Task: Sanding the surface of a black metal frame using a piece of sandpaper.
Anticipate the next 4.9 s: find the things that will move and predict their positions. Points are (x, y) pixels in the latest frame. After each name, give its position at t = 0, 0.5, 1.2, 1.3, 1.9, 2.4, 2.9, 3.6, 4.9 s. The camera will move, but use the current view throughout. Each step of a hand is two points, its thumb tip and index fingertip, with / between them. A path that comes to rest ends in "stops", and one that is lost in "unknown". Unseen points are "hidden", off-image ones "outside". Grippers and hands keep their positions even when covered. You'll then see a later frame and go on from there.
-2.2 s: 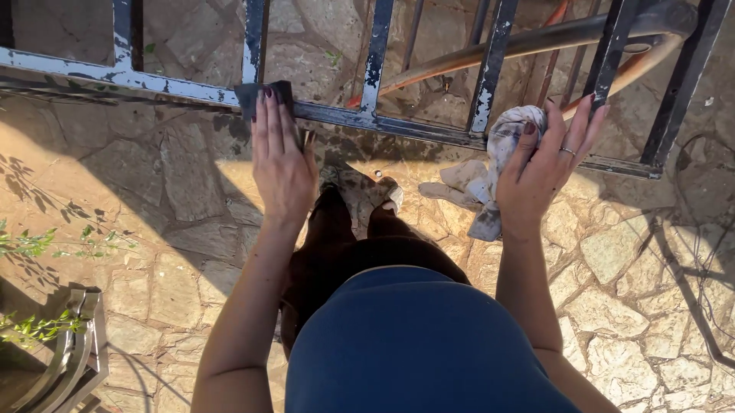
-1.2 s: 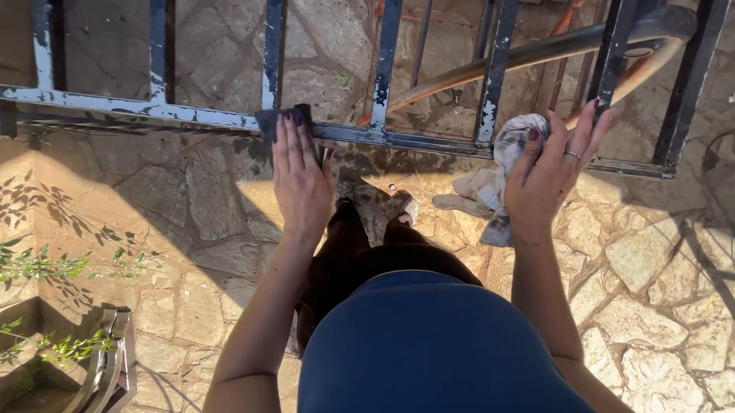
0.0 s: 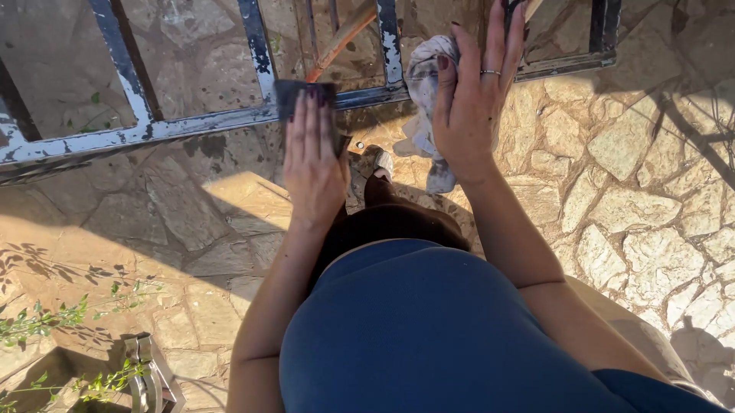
black sandpaper sheet: (308, 108) (238, 104) (329, 103) (300, 107) (311, 102) (261, 100) (246, 104) (214, 132) hidden
stained white rag: (431, 106) (430, 106) (436, 114) (435, 114) (432, 111) (432, 110) (436, 108) (454, 127) (398, 47)
left hand: (346, 145)/(321, 105) (299, 120)/(252, 99) (366, 131)/(341, 94) (335, 136)/(311, 100) (343, 135)/(325, 97) (311, 123)/(274, 92) (284, 133)/(256, 97) (253, 150)/(224, 129) unknown
right hand: (451, 58)/(446, 29) (450, 58)/(445, 31) (451, 68)/(452, 42) (451, 66)/(452, 42) (452, 62)/(452, 37) (454, 61)/(453, 35) (454, 60)/(455, 34) (469, 81)/(467, 53) (424, 0)/outside

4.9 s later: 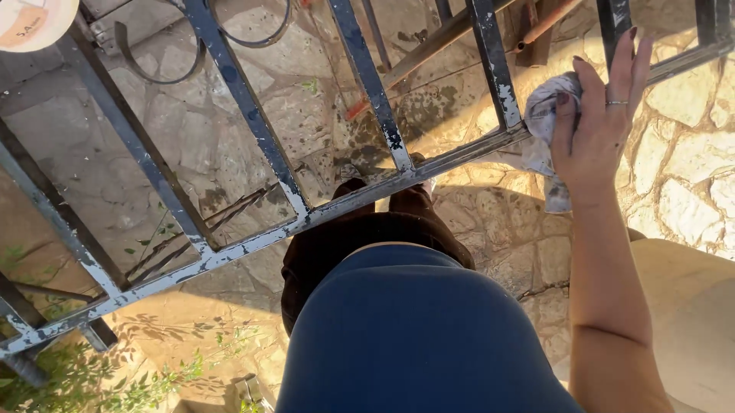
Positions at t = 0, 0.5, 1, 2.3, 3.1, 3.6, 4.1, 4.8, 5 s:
black sandpaper sheet: hidden hidden (307, 166) (353, 199) (409, 180) (321, 198) (398, 178) (345, 195) (407, 177)
stained white rag: (549, 132) (543, 154) (525, 181) (521, 189) (513, 174) (511, 169) (509, 174) (497, 178) (496, 172)
right hand: (575, 95)/(571, 63) (571, 117)/(566, 90) (536, 147)/(529, 119) (527, 152)/(515, 122) (522, 132)/(514, 108) (525, 130)/(520, 105) (520, 132)/(516, 106) (494, 142)/(495, 109) (495, 138)/(492, 102)

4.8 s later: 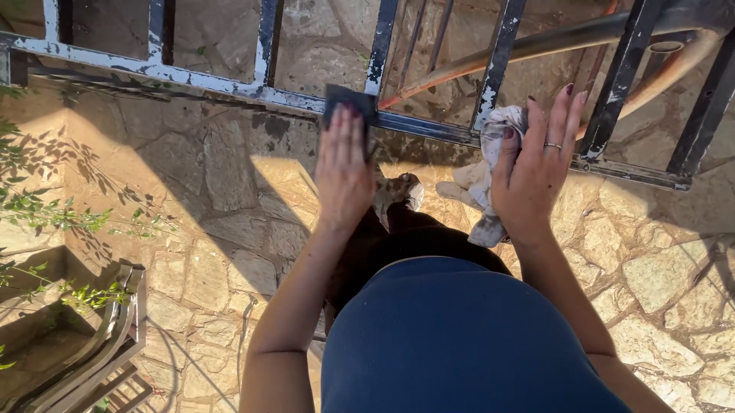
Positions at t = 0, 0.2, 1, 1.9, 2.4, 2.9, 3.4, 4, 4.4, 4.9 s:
black sandpaper sheet: (348, 115) (414, 128) (330, 93) (341, 93) (352, 105) (403, 129) (345, 114) (393, 107) (368, 114) (421, 114)
stained white rag: (494, 168) (495, 162) (506, 163) (506, 160) (508, 165) (511, 174) (523, 169) (529, 156) stops
left hand: (373, 150)/(356, 116) (423, 161)/(424, 125) (358, 118)/(336, 87) (370, 127)/(350, 92) (379, 135)/(362, 100) (416, 165)/(412, 128) (376, 147)/(354, 108) (403, 149)/(394, 109) (397, 150)/(381, 110) (435, 157)/(432, 115)
right hand: (510, 129)/(529, 98) (513, 127)/(530, 92) (518, 123)/(535, 94) (516, 123)/(538, 90) (518, 128)/(543, 95) (537, 131)/(553, 105) (545, 131)/(571, 100) (546, 118)/(572, 86) stops

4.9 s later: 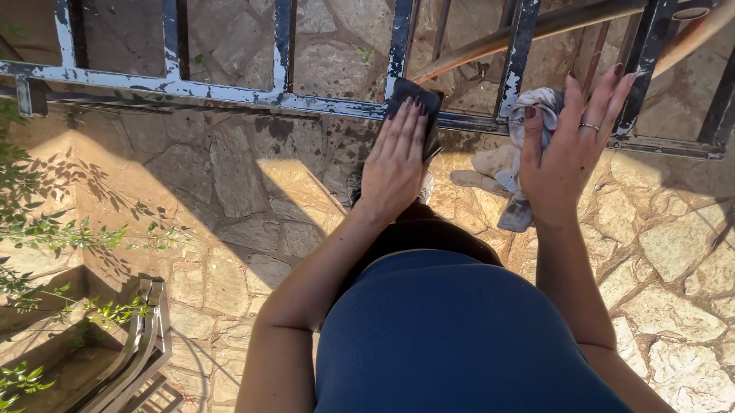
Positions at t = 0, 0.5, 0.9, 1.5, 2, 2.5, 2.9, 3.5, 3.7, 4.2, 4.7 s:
black sandpaper sheet: (411, 115) (330, 103) (397, 119) (289, 115) (357, 110) (354, 115) (313, 127) (354, 122) (428, 132) (367, 112) (391, 120)
stained white rag: (524, 151) (536, 154) (533, 149) (533, 152) (534, 155) (533, 165) (535, 172) (544, 167) (537, 169) (542, 170) (543, 167)
left hand: (429, 156)/(423, 114) (360, 119)/(340, 93) (422, 162)/(407, 120) (318, 140)/(296, 112) (390, 135)/(370, 106) (385, 150)/(367, 116) (357, 158)/(340, 125) (381, 162)/(365, 124) (448, 169)/(443, 130) (396, 149)/(377, 111) (419, 160)/(402, 119)
right hand: (534, 112)/(564, 75) (547, 115)/(574, 79) (542, 107)/(571, 72) (545, 111)/(574, 73) (542, 115)/(574, 74) (545, 128)/(575, 86) (543, 130)/(574, 94) (554, 129)/(584, 90) (549, 130)/(578, 91) (556, 132)/(589, 93) (561, 128)/(590, 90)

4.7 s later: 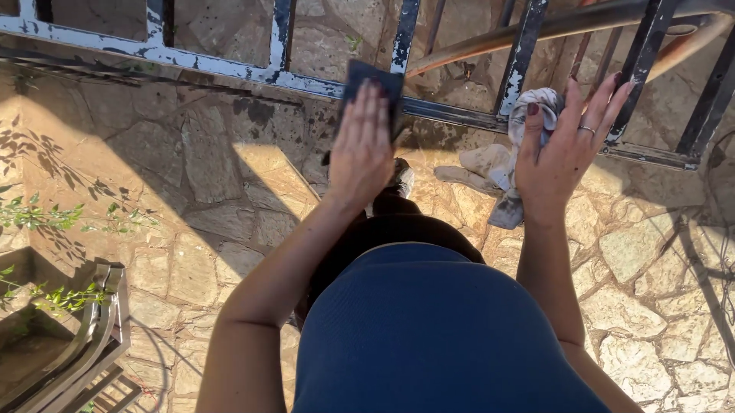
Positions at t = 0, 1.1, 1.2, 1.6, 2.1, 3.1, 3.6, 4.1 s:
black sandpaper sheet: (371, 98) (411, 96) (465, 114) (428, 114) (315, 94) (308, 90) (318, 90) (372, 142)
stained white rag: (519, 150) (526, 138) (523, 137) (521, 133) (524, 139) (520, 140) (533, 142) (565, 164)
left hand: (398, 141)/(383, 97) (424, 138)/(426, 98) (480, 154)/(484, 117) (438, 155)/(440, 117) (344, 125)/(321, 91) (346, 116)/(318, 88) (348, 130)/(324, 91) (351, 147)/(359, 165)
right hand: (539, 111)/(565, 78) (552, 109)/(588, 65) (547, 109)/(576, 61) (540, 109)/(567, 62) (533, 120)/(564, 69) (529, 112)/(560, 70) (552, 109)/(592, 70) (620, 148)/(635, 119)

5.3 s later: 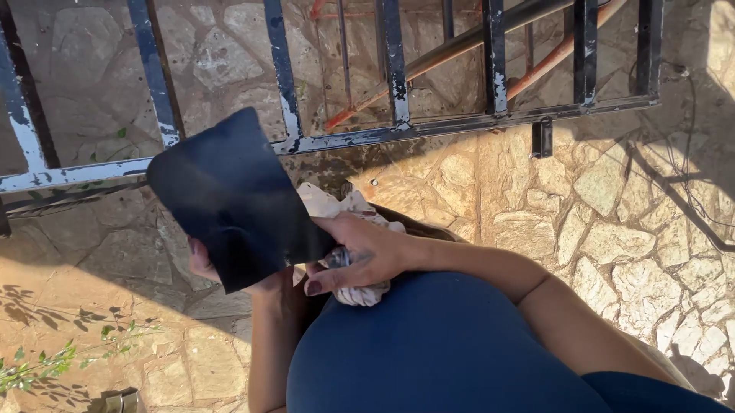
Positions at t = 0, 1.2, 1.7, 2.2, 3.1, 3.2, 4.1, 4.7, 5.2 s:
black sandpaper sheet: (235, 201) hidden hidden hidden (538, 95) (506, 88) (485, 105) (422, 117) (404, 120)
stained white rag: (350, 247) (147, 222) (170, 156) (179, 114) (103, 102) (88, 99) (151, 112) (155, 111) (151, 119)
left hand: (292, 225)/(302, 211) (135, 238)/(116, 226) (157, 168)/(152, 174) (156, 85)/(153, 99) (65, 53)/(48, 43) (52, 43)/(31, 42) (126, 73)/(99, 47) (128, 78)/(101, 51) (122, 78)/(97, 53)

